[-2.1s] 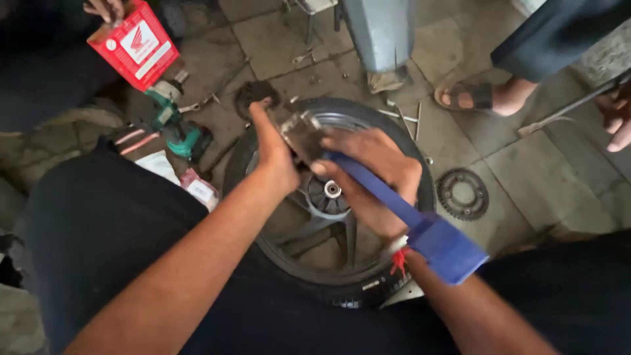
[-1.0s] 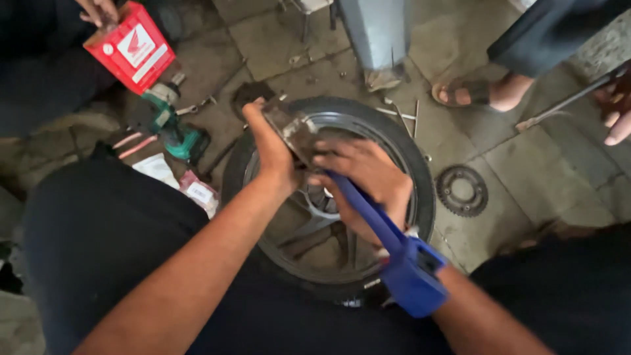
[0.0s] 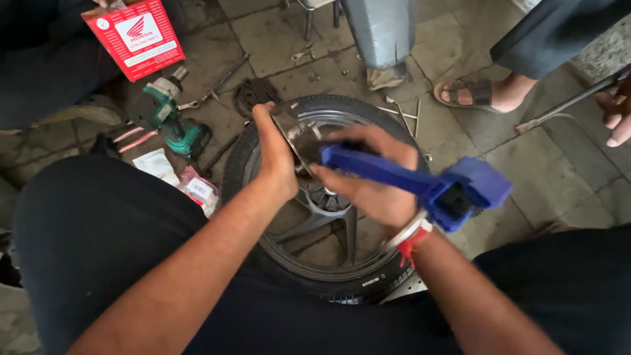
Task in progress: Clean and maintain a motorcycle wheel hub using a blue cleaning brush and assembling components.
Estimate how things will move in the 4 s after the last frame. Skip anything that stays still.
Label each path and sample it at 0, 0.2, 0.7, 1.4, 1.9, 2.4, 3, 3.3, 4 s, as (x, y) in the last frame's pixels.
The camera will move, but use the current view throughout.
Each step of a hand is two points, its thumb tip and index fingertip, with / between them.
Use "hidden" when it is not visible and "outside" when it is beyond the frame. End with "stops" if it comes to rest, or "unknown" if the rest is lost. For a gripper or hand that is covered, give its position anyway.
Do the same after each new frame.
blue chain cleaning brush: (399, 177) (399, 180) (428, 156) (469, 148) (444, 149) (413, 176) (433, 157) (439, 161) (453, 161)
metal sprocket carrier hub with studs: (298, 140) (302, 146) (312, 150) (313, 149) (313, 152) (309, 143) (315, 144) (310, 145) (296, 128)
left hand: (260, 104)/(293, 106) (270, 109)/(294, 110) (280, 114)/(294, 113) (282, 113)/(296, 109) (290, 113)/(301, 115) (277, 110)/(295, 106) (295, 110)/(305, 106) (273, 107)/(298, 105) (269, 85)/(307, 104)
right hand: (315, 170)/(329, 137) (319, 175)/(324, 148) (341, 147)/(358, 137) (358, 136)/(375, 134) (354, 144)/(366, 143) (326, 159)/(341, 148) (331, 158)/(346, 148) (335, 150)/(352, 142) (347, 141)/(368, 122)

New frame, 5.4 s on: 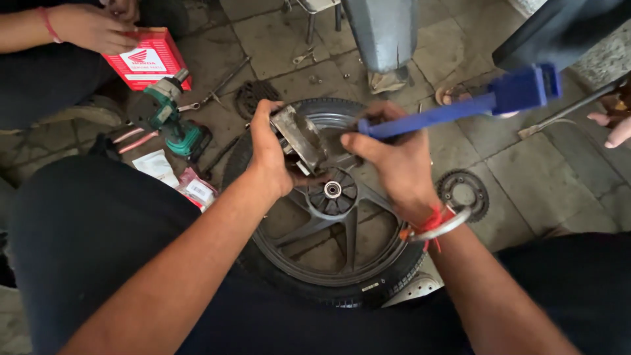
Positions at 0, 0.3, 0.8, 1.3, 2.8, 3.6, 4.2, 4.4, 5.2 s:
blue chain cleaning brush: (449, 113) (424, 139) (403, 176) (406, 149) (474, 125) (379, 169) (375, 174) (345, 183) (356, 186)
metal sprocket carrier hub with studs: (299, 141) (303, 144) (301, 142) (310, 155) (296, 140) (304, 150) (301, 152) (295, 146) (299, 143)
left hand: (277, 101)/(314, 114) (280, 103)/(316, 120) (286, 103)/(314, 125) (310, 113)/(326, 142) (232, 72)/(324, 97) (296, 104)/(322, 130) (290, 105)/(289, 106) (280, 103)/(278, 103) (291, 96)/(286, 94)
right hand: (345, 140)/(357, 127) (323, 141)/(335, 115) (321, 161)/(331, 135) (328, 170)/(332, 144) (397, 108)/(401, 107) (308, 150)/(320, 127) (315, 144)/(330, 120) (302, 170)/(312, 145) (307, 141)/(314, 131)

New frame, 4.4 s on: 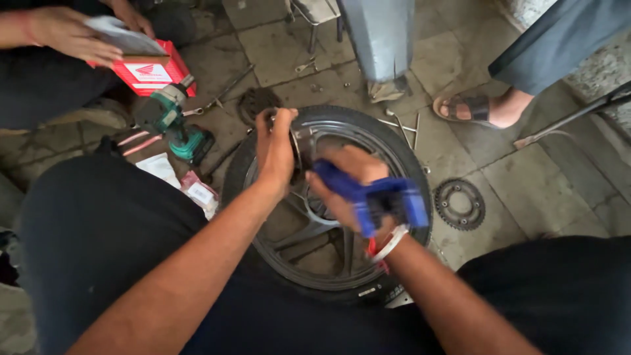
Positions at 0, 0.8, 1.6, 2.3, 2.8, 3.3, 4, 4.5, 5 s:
blue chain cleaning brush: (350, 189) (360, 192) (352, 209) (398, 154) (372, 190) (398, 173) (378, 186) (449, 145) (385, 171)
metal sprocket carrier hub with studs: (301, 153) (305, 150) (302, 141) (314, 143) (303, 143) (309, 149) (298, 140) (292, 141) (306, 156)
left hand: (288, 112)/(285, 111) (299, 105)/(293, 103) (293, 101)/(287, 92) (313, 109)/(301, 107) (295, 105)/(281, 97) (306, 108)/(292, 101) (278, 94)/(313, 114) (266, 95)/(302, 116) (292, 111)/(322, 135)
right hand: (309, 176)/(319, 152) (314, 149)/(321, 139) (311, 177)/(319, 167) (326, 154)/(334, 135) (317, 178)/(322, 164) (324, 155)/(331, 134) (313, 165)/(319, 145) (347, 157)/(367, 113) (314, 173)/(323, 146)

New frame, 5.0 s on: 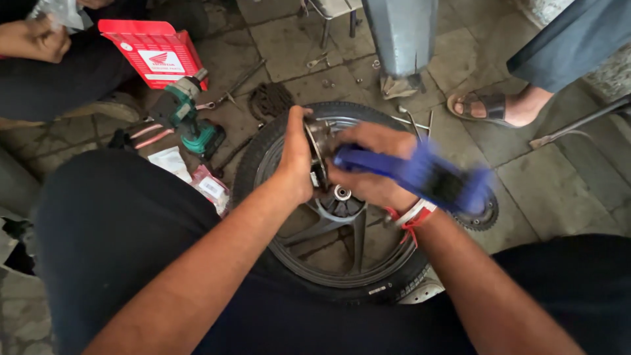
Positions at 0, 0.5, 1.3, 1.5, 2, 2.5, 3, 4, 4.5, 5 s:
blue chain cleaning brush: (399, 170) (383, 215) (425, 175) (439, 178) (443, 195) (423, 170) (457, 136) (409, 173) (382, 202) (416, 176)
metal sprocket carrier hub with studs: (317, 153) (316, 150) (311, 136) (298, 126) (301, 130) (312, 143) (321, 150) (318, 154) (311, 140) (328, 155)
left hand: (305, 107)/(335, 133) (299, 102)/(330, 134) (280, 109)/(308, 114) (258, 104)/(292, 106) (263, 104)/(291, 105) (291, 106)/(320, 124) (309, 106)/(338, 126) (316, 105)/(334, 126) (294, 96)/(320, 122) (321, 112)/(324, 115)
right hand: (326, 171)/(337, 143) (345, 209)/(338, 184) (336, 157)/(352, 145) (349, 165)/(361, 150) (343, 155)/(362, 149) (338, 157)/(352, 148) (359, 157)/(365, 131) (342, 192)/(341, 160) (332, 188)/(333, 161) (334, 158)/(349, 128)

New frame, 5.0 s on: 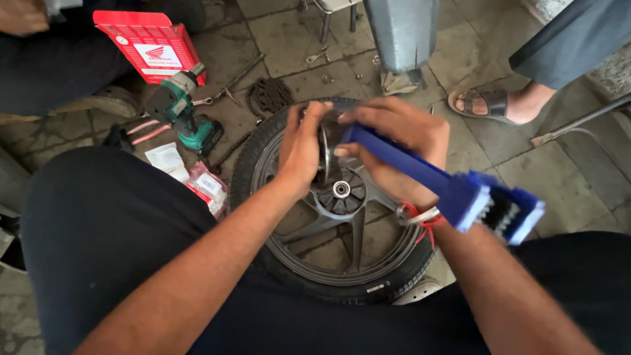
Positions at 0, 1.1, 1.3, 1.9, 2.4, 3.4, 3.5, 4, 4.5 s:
blue chain cleaning brush: (419, 171) (381, 213) (470, 154) (455, 135) (459, 131) (430, 170) (409, 167) (459, 172) (452, 162)
metal sprocket carrier hub with studs: (326, 150) (311, 139) (321, 145) (347, 180) (343, 182) (315, 153) (319, 158) (297, 120) (300, 122)
left hand: (320, 105)/(322, 108) (300, 95)/(306, 98) (317, 100)/(322, 100) (347, 126)/(366, 131) (349, 130)/(366, 147) (310, 105)/(337, 129) (316, 114)/(337, 134) (253, 91)/(319, 91) (255, 105)/(316, 97)
right hand: (333, 152)/(348, 120) (333, 194)/(332, 166) (357, 157)/(369, 126) (370, 150)/(381, 122) (364, 170)/(367, 142) (349, 182)/(340, 159) (332, 168)/(337, 133) (365, 161)/(378, 129) (368, 132)/(387, 119)

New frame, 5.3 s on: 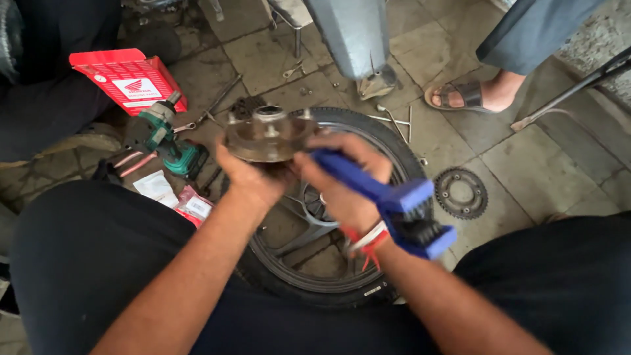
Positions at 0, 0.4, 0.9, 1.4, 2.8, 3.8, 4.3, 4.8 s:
blue chain cleaning brush: (367, 185) (405, 166) (379, 193) (361, 209) (403, 168) (370, 179) (380, 172) (395, 164)
left hand: (225, 132)/(277, 115) (225, 129)/(279, 113) (223, 124)/(290, 106) (222, 132)/(276, 111) (213, 128)/(275, 108) (213, 122)/(258, 105) stops
right hand: (301, 157)/(312, 143) (328, 150)/(338, 140) (291, 173)/(302, 158) (296, 161)/(307, 148) (322, 138)/(334, 128) (298, 171)/(305, 159) (309, 162)/(316, 149) (320, 159)/(327, 148)

